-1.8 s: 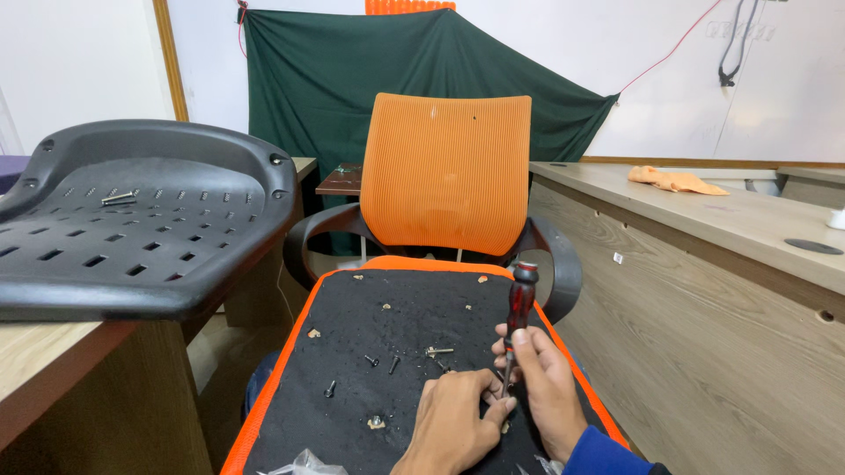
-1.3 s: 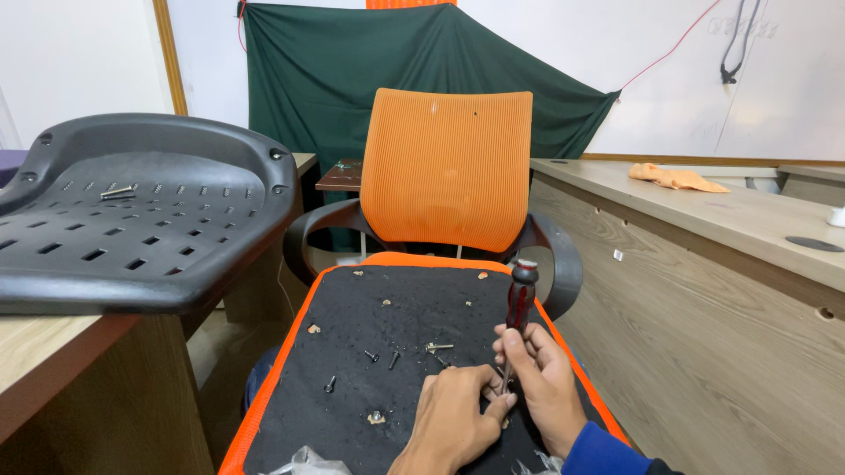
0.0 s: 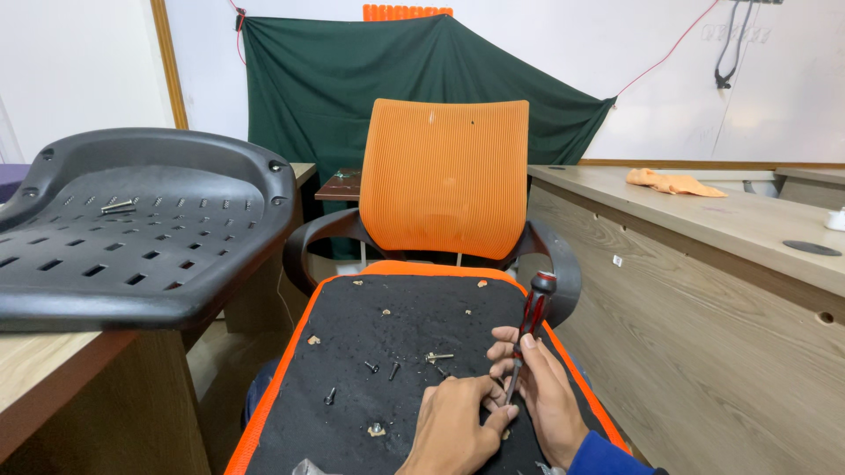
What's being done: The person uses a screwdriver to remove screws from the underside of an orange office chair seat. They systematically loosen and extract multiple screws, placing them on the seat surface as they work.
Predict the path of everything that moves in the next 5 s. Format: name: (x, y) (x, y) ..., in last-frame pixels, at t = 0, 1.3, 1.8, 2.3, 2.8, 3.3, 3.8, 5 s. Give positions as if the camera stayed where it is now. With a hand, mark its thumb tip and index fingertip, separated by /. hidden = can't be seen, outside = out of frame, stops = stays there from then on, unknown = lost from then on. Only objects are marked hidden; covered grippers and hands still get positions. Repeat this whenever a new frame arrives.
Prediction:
red and black screwdriver: (527, 332) (536, 332) (527, 332) (526, 332) (522, 331) (518, 330) (515, 330) (503, 325)
left hand: (512, 413)/(500, 411) (496, 410)/(474, 365) (496, 410)/(473, 367) (496, 411)/(474, 367) (497, 410)/(473, 367) (497, 410)/(474, 367) (496, 412)/(474, 368) (510, 405)/(497, 402)
right hand: (528, 339)/(498, 336) (522, 337)/(512, 336) (516, 337)/(508, 335) (514, 341)/(505, 341) (514, 343)/(504, 340) (518, 341)/(499, 336) (513, 342)/(494, 337) (517, 321)/(481, 319)

